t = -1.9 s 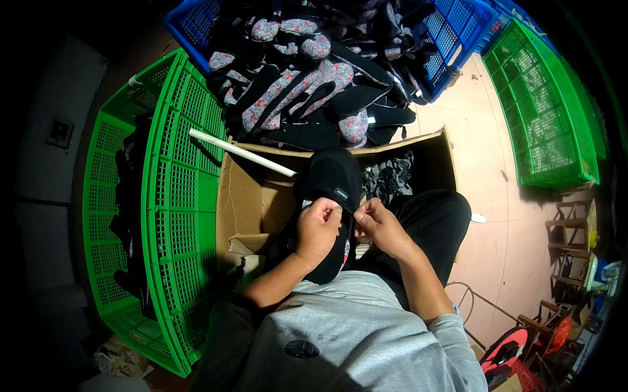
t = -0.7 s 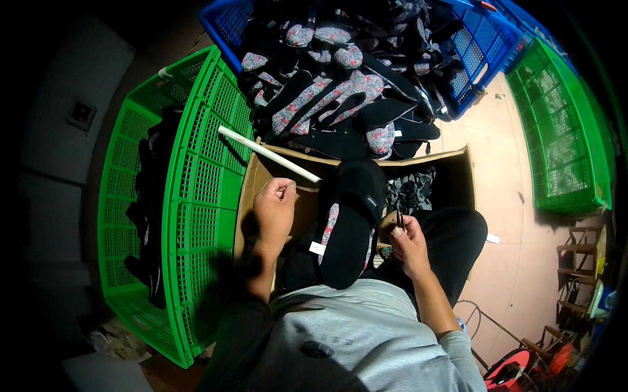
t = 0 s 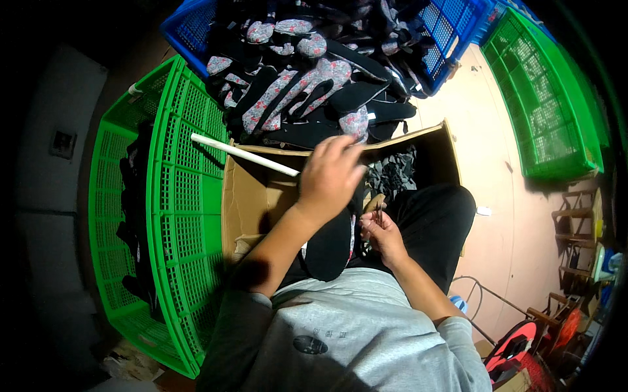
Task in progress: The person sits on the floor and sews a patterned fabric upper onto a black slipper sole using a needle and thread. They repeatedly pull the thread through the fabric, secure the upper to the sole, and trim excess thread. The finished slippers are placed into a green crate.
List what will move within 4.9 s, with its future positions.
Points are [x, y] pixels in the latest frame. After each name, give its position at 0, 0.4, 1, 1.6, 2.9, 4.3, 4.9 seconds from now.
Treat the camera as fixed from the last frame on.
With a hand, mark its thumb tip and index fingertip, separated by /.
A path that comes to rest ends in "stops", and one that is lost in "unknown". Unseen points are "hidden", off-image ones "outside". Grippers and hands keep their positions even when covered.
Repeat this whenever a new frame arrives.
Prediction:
black slipper with floral fabric: [332, 227] [329, 213] [330, 214] [331, 216] [332, 185] [300, 174] [414, 168]
small dark thread snips: [379, 216] [370, 217] [370, 216] [370, 219] [384, 215] [382, 210] [471, 199]
left hand: [353, 165]/[355, 152] [293, 197]/[294, 183] [310, 215]/[306, 201] [311, 222]/[302, 207] [329, 209]/[326, 196] [282, 179]/[272, 168] [417, 182]/[409, 168]
right hand: [365, 219]/[365, 218] [354, 225]/[356, 218] [351, 227]/[358, 221] [349, 234]/[353, 223] [368, 218]/[365, 216] [371, 211]/[361, 212] [447, 191]/[452, 188]

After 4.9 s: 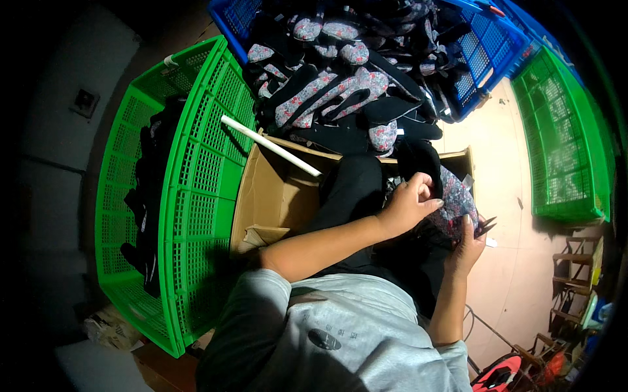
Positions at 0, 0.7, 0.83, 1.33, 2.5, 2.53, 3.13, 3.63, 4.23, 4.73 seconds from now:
black slipper with floral fabric: [440, 188] [367, 214] [364, 214] [361, 205] [362, 195] [362, 195] [360, 203] stops
small dark thread snips: [485, 227] [373, 251] [366, 245] [370, 215] [388, 171] [387, 171] [385, 196] [378, 202] [408, 197] [382, 199]
left hand: [438, 203]/[433, 188] [359, 221]/[355, 219] [352, 219]/[346, 217] [346, 212]/[344, 211] [355, 202]/[348, 199] [355, 202]/[349, 199] [343, 211]/[337, 212] [346, 202]/[349, 189] [350, 216]/[351, 191] [351, 207]/[352, 185]
right hand: [464, 216]/[469, 214] [361, 255]/[371, 242] [354, 250]/[362, 240] [356, 222]/[361, 219] [366, 175]/[366, 172] [367, 176]/[367, 172] [373, 195]/[376, 201] [359, 205]/[355, 204] [390, 193]/[398, 186] [375, 201]/[379, 196]

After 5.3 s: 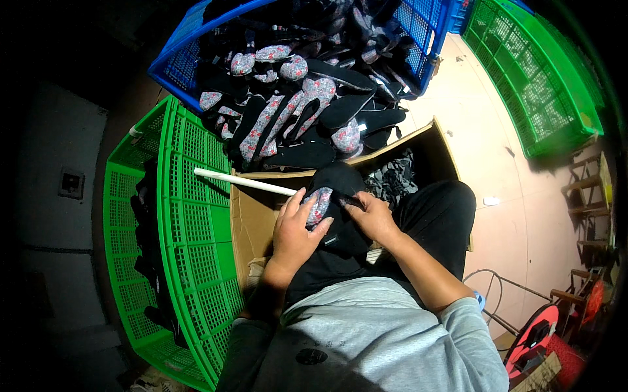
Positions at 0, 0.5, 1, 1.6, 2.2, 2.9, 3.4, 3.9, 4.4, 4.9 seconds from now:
small dark thread snips: [351, 202] [351, 204] [351, 199] [349, 201] [348, 201] [369, 192] [348, 199] [339, 202] stops
left hand: [326, 219]/[315, 198] [316, 216]/[310, 204] [321, 218]/[313, 203] [319, 216]/[323, 197] [318, 215]/[322, 202] [319, 213]/[320, 200] [327, 209]/[317, 198] [315, 193]/[309, 193] stops
right hand: [348, 207]/[350, 201] [348, 211]/[346, 197] [345, 208]/[339, 196] [340, 208]/[337, 196] [339, 207]/[337, 196] [351, 205]/[353, 199] [349, 209]/[352, 194] [342, 209]/[347, 202] stops

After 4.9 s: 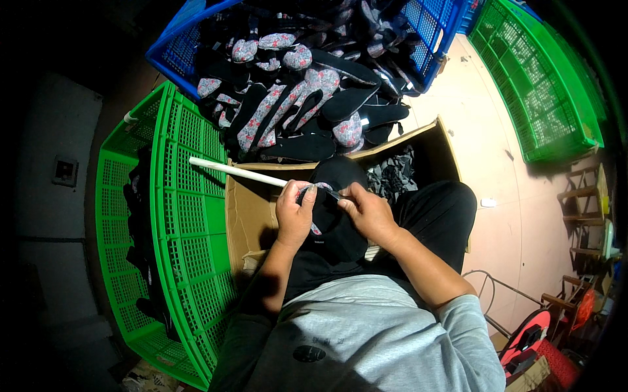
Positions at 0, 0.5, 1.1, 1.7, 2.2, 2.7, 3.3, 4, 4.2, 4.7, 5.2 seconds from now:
black slipper with floral fabric: [330, 221] [330, 222] [330, 221] [329, 222] [343, 227] [345, 227] [345, 228] [346, 228] [346, 228] [345, 227] [337, 226]
small dark thread snips: [338, 196] [336, 194] [336, 194] [338, 195] [356, 196] [362, 197] [374, 183] [372, 192] [408, 177] [423, 183] [361, 213]
left hand: [315, 187]/[309, 189] [316, 188]/[310, 188] [316, 188]/[310, 189] [316, 190]/[309, 189] [341, 221]/[331, 210] [343, 225]/[338, 212] [344, 223]/[338, 211] [344, 223]/[338, 211] [343, 223]/[337, 212] [336, 230]/[334, 211] [333, 233]/[332, 213]
right hand: [341, 202]/[347, 195] [340, 201]/[347, 194] [340, 200]/[345, 195] [342, 202]/[346, 196] [350, 204]/[348, 195] [354, 203]/[353, 200] [372, 185]/[375, 189] [359, 192]/[362, 195] [392, 175]/[394, 184] [406, 182]/[402, 182] [350, 221]/[359, 215]

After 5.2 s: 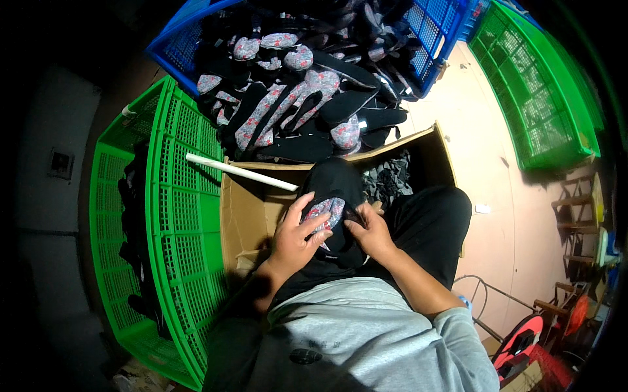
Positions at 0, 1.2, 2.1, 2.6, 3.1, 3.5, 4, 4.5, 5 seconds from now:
black slipper with floral fabric: [333, 227] [317, 201] [316, 234] [312, 240] [318, 235] [329, 235] [322, 235] [306, 235] [313, 238]
small dark thread snips: [356, 216] [339, 214] [361, 226] [360, 233] [378, 226] [395, 212] [388, 219] [361, 223] [349, 224]
left hand: [328, 235]/[328, 215] [305, 187]/[304, 185] [277, 201]/[282, 177] [279, 202]/[277, 183] [267, 193]/[270, 193] [271, 197]/[274, 200] [269, 197]/[275, 193] [268, 205]/[267, 183] [281, 208]/[283, 186]
right hand: [346, 223]/[354, 218] [328, 222]/[335, 220] [348, 235]/[348, 231] [358, 223]/[356, 217] [363, 222]/[361, 224] [379, 204]/[374, 209] [368, 216]/[366, 218] [347, 232]/[348, 215] [342, 232]/[342, 220]

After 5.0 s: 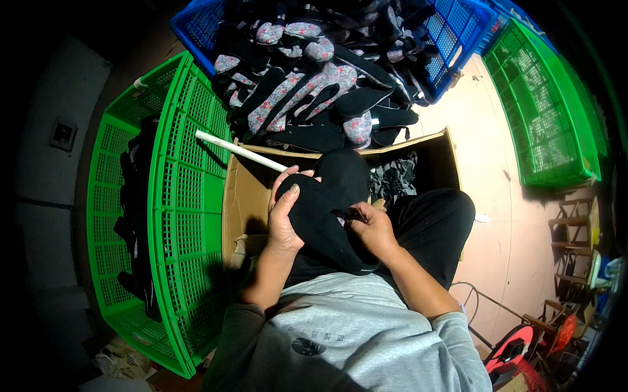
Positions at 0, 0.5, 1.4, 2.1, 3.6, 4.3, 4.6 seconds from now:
black slipper with floral fabric: [322, 224] [327, 217] [308, 197] [362, 199] hidden hidden hidden
small dark thread snips: [357, 215] [359, 216] [375, 209] hidden [285, 296] [284, 274] [289, 263]
left hand: [295, 188]/[298, 169] [308, 201]/[325, 190] [270, 179]/[283, 171] [310, 195]/[316, 197] [426, 300]/[427, 302] [427, 290]/[429, 293] [429, 282]/[432, 286]
right hand: [350, 222]/[350, 210] [348, 223]/[348, 212] [367, 204]/[355, 208] [430, 186]/[421, 187] [273, 316]/[262, 316] [280, 295]/[264, 294] [289, 282]/[269, 280]

